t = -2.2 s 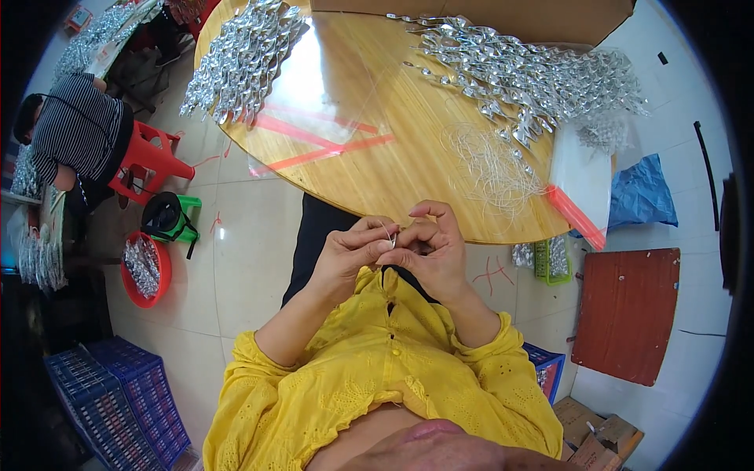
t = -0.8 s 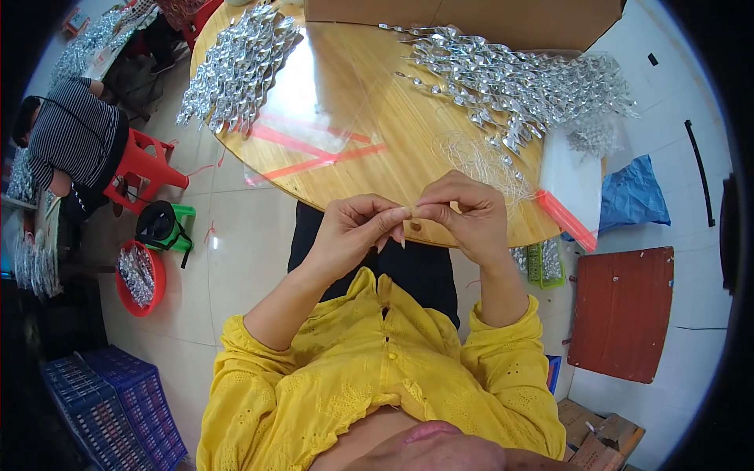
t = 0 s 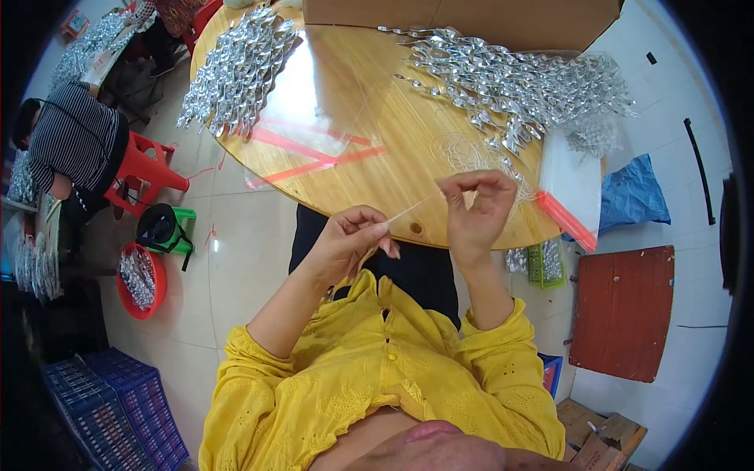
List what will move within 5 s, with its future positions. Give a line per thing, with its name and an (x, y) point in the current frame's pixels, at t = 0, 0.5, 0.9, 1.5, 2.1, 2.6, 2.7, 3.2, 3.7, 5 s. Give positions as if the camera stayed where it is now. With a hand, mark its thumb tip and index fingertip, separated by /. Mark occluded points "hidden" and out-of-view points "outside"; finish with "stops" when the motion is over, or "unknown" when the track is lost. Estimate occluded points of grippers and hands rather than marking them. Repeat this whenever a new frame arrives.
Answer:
silver spiral rod: hidden hidden hidden hidden hidden hidden hidden (167, 108) (200, 92) hidden
thin clear string: (406, 211) (395, 226) (390, 227) (386, 244) (395, 233) (391, 221) (410, 233) hidden hidden hidden
left hand: (385, 231)/(398, 218) (387, 241)/(397, 233) (388, 240)/(396, 239) (387, 248)/(387, 256) (352, 245)/(358, 251) (320, 261)/(325, 264) (339, 288)/(346, 290) (182, 180)/(186, 167) (210, 65)/(209, 68) (313, 280)/(313, 267)
right hand: (442, 188)/(477, 179) (412, 241)/(431, 227) (411, 253)/(405, 233) (400, 246)/(386, 233) (478, 204)/(478, 211) (515, 165)/(520, 174) (520, 158)/(523, 166) (415, 213)/(420, 183) (400, 217)/(404, 192) (393, 191)/(405, 158)

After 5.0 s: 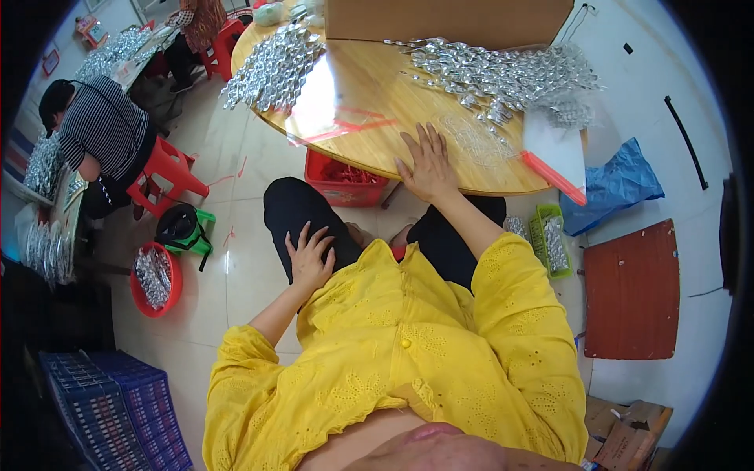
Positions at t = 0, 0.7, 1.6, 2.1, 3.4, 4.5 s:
left hand: (334, 252)/(334, 240) (347, 245)/(346, 228) (387, 250)/(390, 239) (388, 246)/(393, 239) (404, 120)/(406, 105) (490, 101)/(491, 97)
right hand: (403, 161)/(410, 134) (397, 166)/(404, 138) (409, 171)/(412, 155) (493, 195)/(496, 192) (536, 116)/(531, 118) (517, 176)/(514, 176)

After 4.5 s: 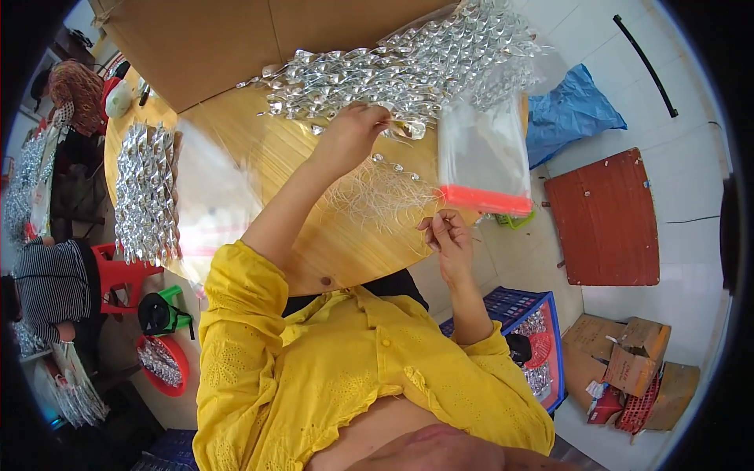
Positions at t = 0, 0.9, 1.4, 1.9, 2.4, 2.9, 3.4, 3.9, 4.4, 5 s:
silver spiral rod: (398, 127) (201, 156) (277, 296) (271, 296) (272, 294) (279, 278) (287, 276) (276, 292) (264, 310) (271, 306)
thin clear string: (418, 227) (399, 227) (320, 217) (308, 215) (280, 250) (280, 252) (283, 271) (289, 235) (297, 206) (293, 213)
left hand: (388, 128)/(388, 120) (147, 126)/(151, 72) (269, 274)/(285, 265) (264, 261)/(281, 257) (269, 257)/(287, 252) (278, 262)/(292, 255) (277, 262)/(297, 262) (257, 232)/(268, 234) (265, 214)/(275, 214) (279, 217)/(293, 218)
right hand: (440, 219)/(438, 218) (414, 217)/(412, 215) (337, 213)/(336, 209) (319, 220)/(316, 218) (291, 258)/(293, 253) (292, 260)/(292, 243) (292, 272)/(291, 214) (313, 236)/(312, 228) (321, 199)/(321, 194) (311, 210)/(308, 202)

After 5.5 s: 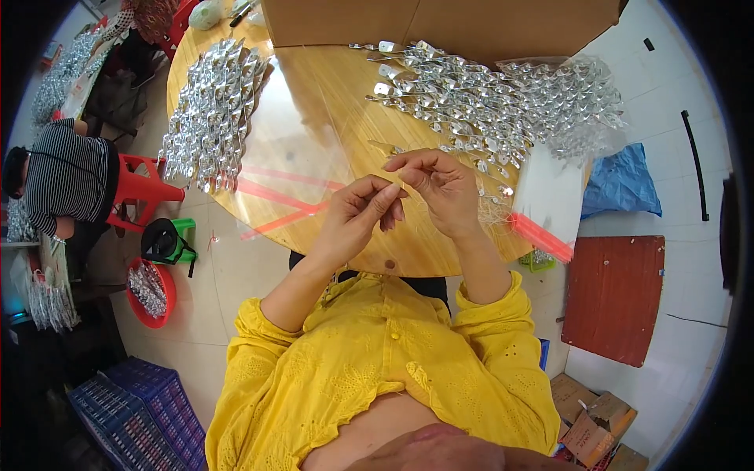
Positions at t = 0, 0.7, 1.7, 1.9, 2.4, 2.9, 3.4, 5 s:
silver spiral rod: (332, 280) (345, 260) (332, 266) (337, 271) (337, 270) (302, 257) (396, 247) hidden
thin clear string: (398, 180) (378, 193) (374, 217) (378, 219) (375, 218) (384, 193) (455, 177) hidden
left hand: (394, 191)/(406, 199) (368, 206)/(373, 186) (373, 223)/(378, 234) (372, 219)/(378, 231) (340, 215)/(345, 229) (287, 192)/(295, 204) (375, 286)/(383, 264) (200, 108)/(200, 90)
right hand: (405, 178)/(406, 173) (396, 202)/(421, 200) (390, 228)/(376, 211) (394, 220)/(385, 214) (427, 193)/(424, 191) (480, 167)/(480, 160) (500, 134)/(497, 124) (441, 214)/(443, 211)

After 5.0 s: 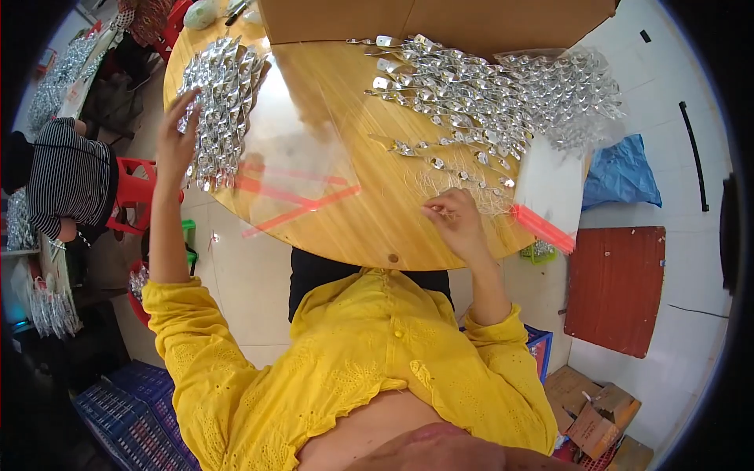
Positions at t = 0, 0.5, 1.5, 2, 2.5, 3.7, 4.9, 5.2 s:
silver spiral rod: (444, 167) (444, 167) (441, 166) (373, 125) (319, 250) (350, 252) (329, 272) (327, 285)
thin clear string: hidden hidden (501, 154) (451, 191) (424, 204) (373, 211) (390, 191) (396, 197)
left hand: (196, 108)/(196, 90) (331, 220)/(338, 206) (368, 144)/(371, 133) (299, 92)/(308, 79) (311, 226)/(336, 216) (363, 215)/(375, 208) (355, 183)/(360, 188) (382, 187)/(388, 192)
right hand: (442, 206)/(444, 203) (414, 199)/(416, 194) (533, 156)/(526, 140) (470, 183)/(464, 182) (447, 200)/(441, 192) (382, 221)/(381, 218) (432, 192)/(431, 190) (421, 195)/(423, 190)

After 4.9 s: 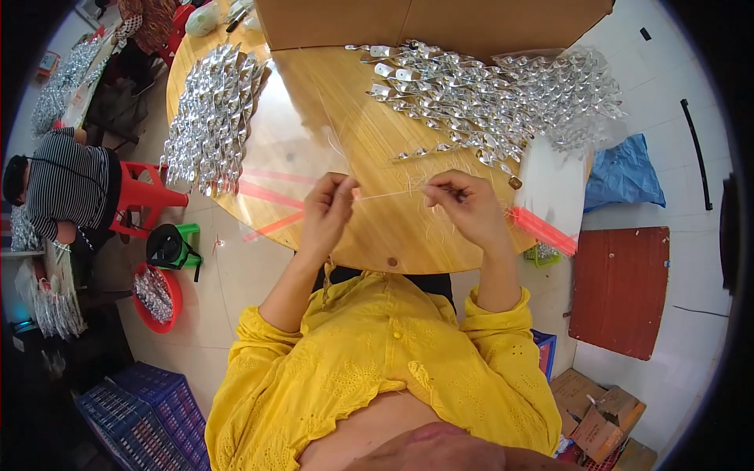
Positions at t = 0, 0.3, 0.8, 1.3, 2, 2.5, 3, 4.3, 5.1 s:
silver spiral rod: (328, 273) (325, 286) (332, 283) (335, 278) (350, 255) (352, 259) (354, 263) (330, 279) (319, 281)
thin clear string: (389, 194) (394, 200) (406, 208) (402, 210) (400, 187) (388, 199) (387, 210) (383, 237) (387, 235)
left hand: (354, 185)/(359, 191) (380, 190)/(386, 195) (396, 208)/(405, 213) (403, 217)/(411, 221) (375, 208)/(382, 208) (384, 229)/(392, 210) (381, 222)/(391, 226) (374, 237)/(378, 245) (330, 225)/(330, 234)
right hand: (430, 195)/(430, 193) (419, 198)/(420, 192) (417, 209)/(418, 201) (414, 211)/(409, 206) (430, 177)/(446, 162) (400, 225)/(418, 221) (400, 226)/(391, 210) (399, 232)/(397, 228) (451, 197)/(455, 198)

